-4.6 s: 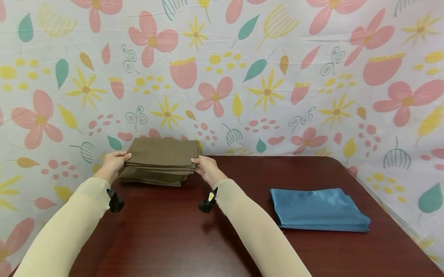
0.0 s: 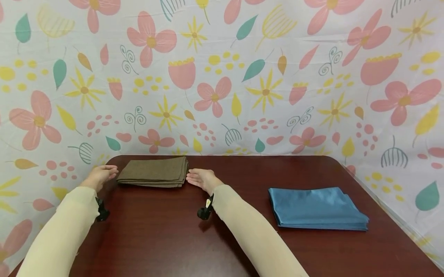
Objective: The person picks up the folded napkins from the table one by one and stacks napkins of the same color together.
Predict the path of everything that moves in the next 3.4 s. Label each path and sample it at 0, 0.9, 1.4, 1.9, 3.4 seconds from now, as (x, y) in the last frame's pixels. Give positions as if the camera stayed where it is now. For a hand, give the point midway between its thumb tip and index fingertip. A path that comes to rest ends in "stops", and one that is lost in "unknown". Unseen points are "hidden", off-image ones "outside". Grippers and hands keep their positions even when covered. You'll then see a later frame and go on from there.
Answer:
right hand: (196, 170) (207, 161) (210, 161) (211, 161) (228, 153)

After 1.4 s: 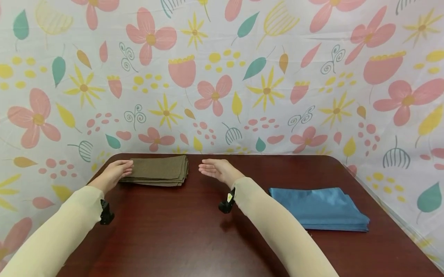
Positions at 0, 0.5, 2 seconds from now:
left hand: (138, 161) (142, 162) (158, 159)
right hand: (210, 160) (211, 160) (228, 152)

